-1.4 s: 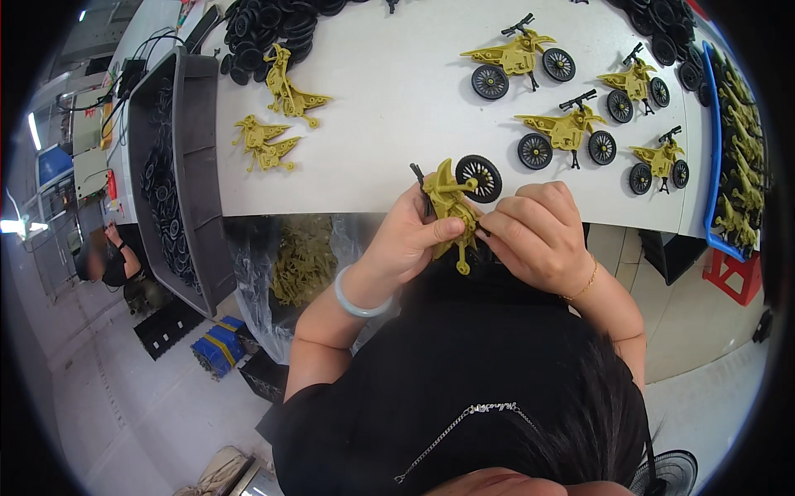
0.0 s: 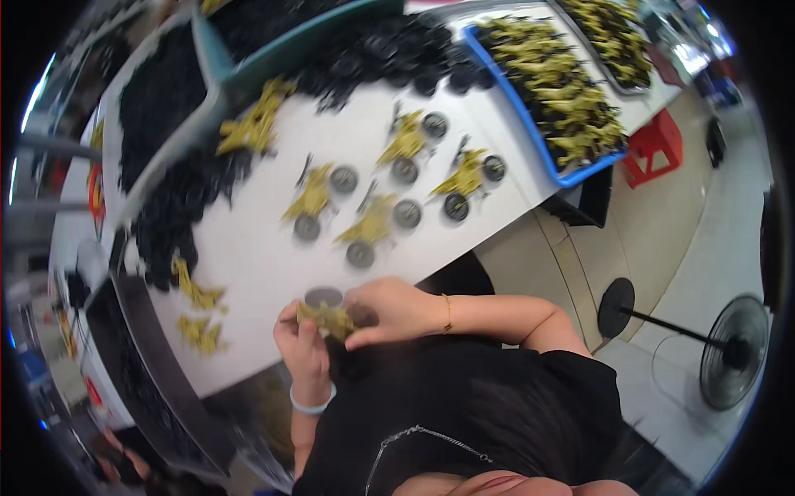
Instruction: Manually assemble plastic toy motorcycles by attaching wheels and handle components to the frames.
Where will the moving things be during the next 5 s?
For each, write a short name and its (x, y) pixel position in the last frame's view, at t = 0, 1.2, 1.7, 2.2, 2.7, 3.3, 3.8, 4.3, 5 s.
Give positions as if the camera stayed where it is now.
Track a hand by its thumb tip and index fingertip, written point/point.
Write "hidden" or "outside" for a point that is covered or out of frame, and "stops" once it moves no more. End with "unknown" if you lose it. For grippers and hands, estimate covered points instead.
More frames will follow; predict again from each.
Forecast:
yellow toy motorcycle with black wheels: (329, 319) (575, 28) hidden hidden hidden hidden hidden hidden hidden
yellow toy motorcycle with black wheels: (373, 226) (373, 226) (373, 226) (373, 226) (373, 226) (374, 235) (371, 247) (369, 247) (361, 269)
yellow plastic motorcycle frame half: (185, 278) (185, 278) (185, 278) (185, 278) (191, 287) (277, 288) (360, 256) (361, 252) (355, 272)
left hand: (309, 324)/(304, 304) (358, 287)/(354, 269) (353, 297)/(349, 284) (224, 303)/(209, 303) (200, 314)/(195, 308) (291, 306)/(269, 295) (371, 278)/(352, 253) (370, 276)/(351, 253) (373, 285)/(356, 254)
right hand: (352, 340)/(351, 309) (588, 17)/(585, 26) (562, 27)/(561, 29) (567, 136)/(556, 127) (421, 213)/(415, 202) (400, 253)/(406, 253) (396, 265)/(401, 262) (395, 265)/(399, 264) (394, 283)/(390, 275)

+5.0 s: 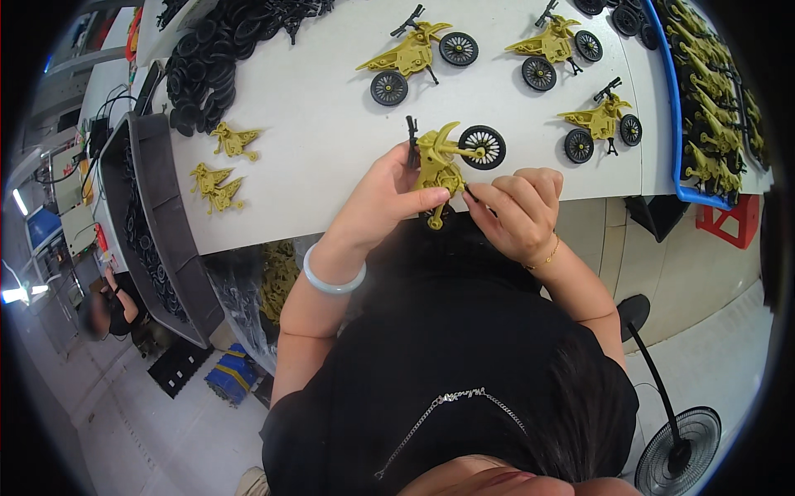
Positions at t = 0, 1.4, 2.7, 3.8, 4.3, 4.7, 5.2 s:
yellow toy motorcycle with black wheels: (443, 166) (507, 203) hidden hidden hidden hidden hidden
yellow toy motorcycle with black wheels: (414, 53) (414, 53) (414, 53) (417, 95) (412, 138) (413, 139) (403, 174)
yellow plastic motorcycle frame half: (440, 170) (520, 212) hidden hidden hidden hidden hidden
yellow plastic motorcycle frame half: (234, 141) (234, 141) (234, 135) (335, 174) (399, 145) (402, 144) (395, 179)
left hand: (452, 193)/(440, 144) (460, 210)/(464, 186) (271, 149)/(260, 130) (348, 195)/(341, 166) (401, 170)/(404, 142) (407, 171)/(410, 148) (403, 192)/(393, 143)
right hand: (474, 197)/(477, 188) (548, 207)/(547, 177) (701, 108)/(696, 85) (453, 115)/(463, 119) (441, 173)/(454, 183) (441, 174)/(453, 182) (440, 198)/(437, 194)

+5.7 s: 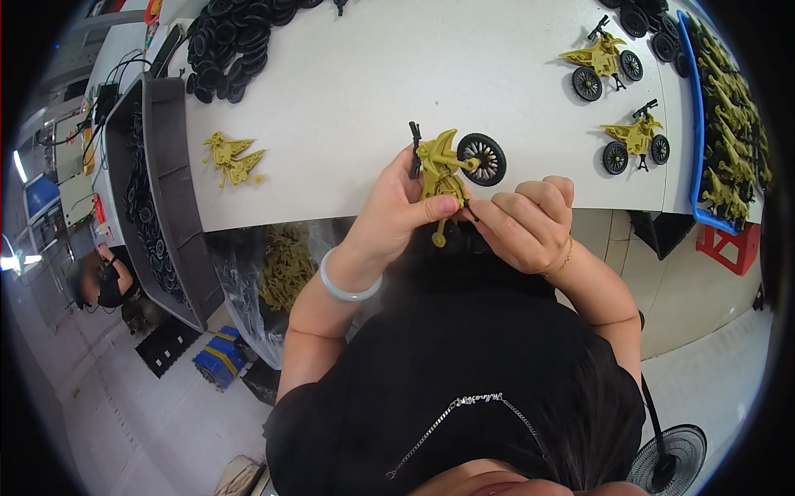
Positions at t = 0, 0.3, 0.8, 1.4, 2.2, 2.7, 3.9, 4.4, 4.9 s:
yellow toy motorcycle with black wheels: (446, 175) (446, 177) (471, 195) (458, 188) (446, 193) (440, 193) hidden hidden hidden
yellow toy motorcycle with black wheels: (601, 58) (601, 58) (601, 58) (601, 58) (601, 58) (601, 58) (601, 58) (601, 58) (504, 91)
yellow plastic motorcycle frame half: (442, 179) (443, 181) (466, 199) (454, 192) (443, 197) (451, 198) hidden hidden hidden
yellow plastic motorcycle frame half: (238, 169) (238, 169) (238, 169) (238, 169) (238, 169) (238, 169) (238, 169) (237, 168) (254, 158)
yellow plastic motorcycle frame half: (225, 150) (225, 150) (225, 150) (225, 150) (225, 150) (225, 150) (225, 150) (225, 150) (254, 126)
left hand: (457, 197)/(446, 143) (460, 197)/(447, 146) (483, 224)/(469, 176) (444, 186)/(459, 156) (468, 227)/(458, 171) (447, 207)/(446, 177) (450, 172)/(449, 146) (271, 174)/(262, 150) (282, 165)/(273, 152)
right hand: (479, 213)/(478, 200) (477, 217)/(479, 203) (480, 208)/(480, 178) (498, 238)/(519, 208) (463, 236)/(482, 212) (481, 230)/(497, 190) unknown

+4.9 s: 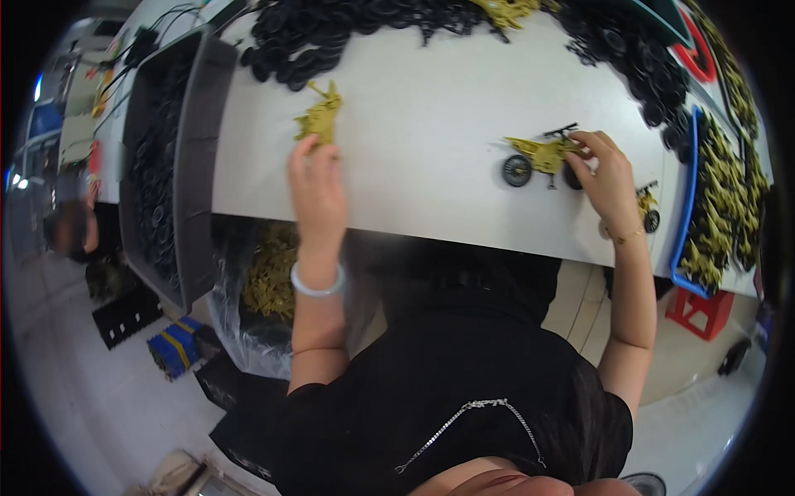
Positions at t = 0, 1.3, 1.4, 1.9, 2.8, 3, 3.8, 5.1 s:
yellow toy motorcycle with black wheels: (548, 155) (531, 179) (538, 182) (537, 179) (526, 187) (527, 194) (525, 216) (735, 242)
yellow plastic motorcycle frame half: (316, 146) (521, 177) (557, 181) (563, 182) (550, 190) (556, 198) (560, 221) (737, 242)
yellow plastic motorcycle frame half: (320, 115) (412, 87) stops
left hand: (333, 163)/(330, 148) (459, 201)/(466, 170) (502, 200)/(515, 174) (514, 203)/(523, 181) (502, 202)/(501, 161) (508, 211)/(499, 166) (519, 231)/(518, 208) (502, 246)/(513, 225)
right hand: (576, 156)/(578, 139) (531, 210)/(541, 217) (530, 212)/(540, 220) (525, 216)/(536, 219) (525, 216)/(533, 216) (530, 226)/(538, 224) (527, 261)/(533, 242) (744, 249)/(740, 244)

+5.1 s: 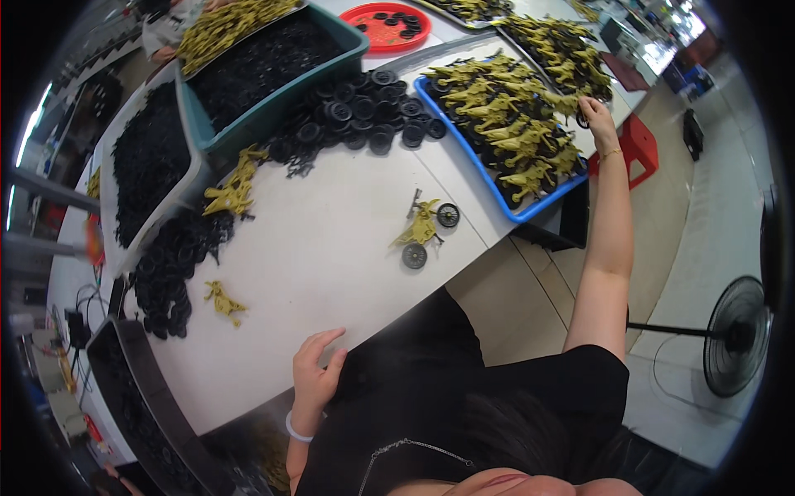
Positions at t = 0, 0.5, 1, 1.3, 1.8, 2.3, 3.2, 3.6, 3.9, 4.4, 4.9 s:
yellow toy motorcycle with black wheels: (422, 227) (422, 227) (405, 235) (350, 275) (345, 283) (335, 299) (329, 297) (330, 297) (329, 297) (329, 296) (323, 325)
yellow plastic motorcycle frame half: (225, 303) (227, 296) (238, 322) (241, 333) (304, 309) (329, 305) (323, 302) (324, 301) (323, 301) (324, 300) (319, 329)
left hand: (343, 350)/(339, 332) (256, 316)/(237, 306) (245, 342)/(234, 331) (245, 348)/(234, 331) (313, 326)/(295, 308) (344, 319)/(333, 303) (340, 320)/(329, 303) (341, 318)/(332, 303) (335, 319)/(331, 301) (337, 315)/(338, 302) (336, 340)/(327, 307)
right hand: (576, 99)/(572, 100) (561, 124)/(561, 111) (422, 239)/(418, 209) (381, 276)/(378, 253) (372, 296)/(375, 292) (366, 310)/(373, 311) (359, 313)/(369, 315) (358, 314)/(369, 315) (357, 314)/(367, 315) (357, 312)/(363, 312) (364, 331)/(353, 326)

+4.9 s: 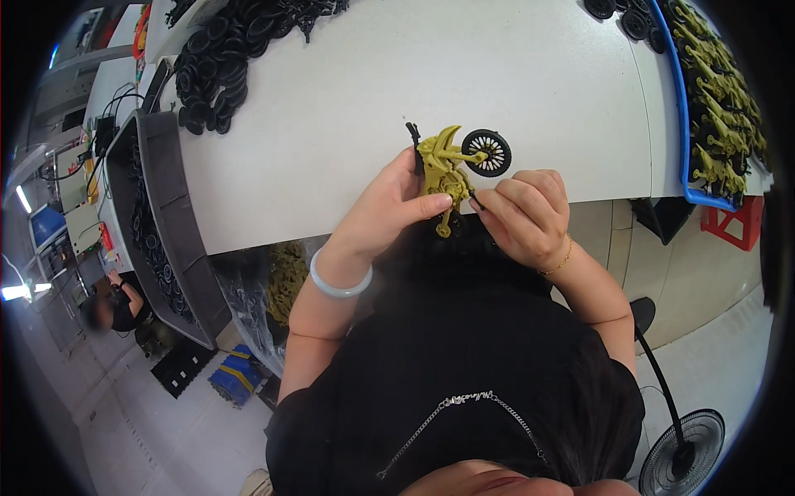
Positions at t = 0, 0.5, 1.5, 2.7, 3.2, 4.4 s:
yellow toy motorcycle with black wheels: (447, 174) (443, 186) (447, 196) (465, 232) (453, 194) (520, 206)
yellow plastic motorcycle frame half: (443, 177) (440, 188) (443, 199) (461, 229) (449, 198) (517, 208)
left hand: (454, 201)/(449, 148) (455, 202)/(454, 174) (466, 223)/(460, 183) (450, 250)/(442, 211) (450, 212)/(453, 173) (509, 225)/(498, 145)
right hand: (489, 204)/(484, 193) (487, 222)/(477, 205) (488, 236)/(502, 219) (493, 260)/(490, 235) (485, 213)/(501, 159) (533, 231)/(536, 203)

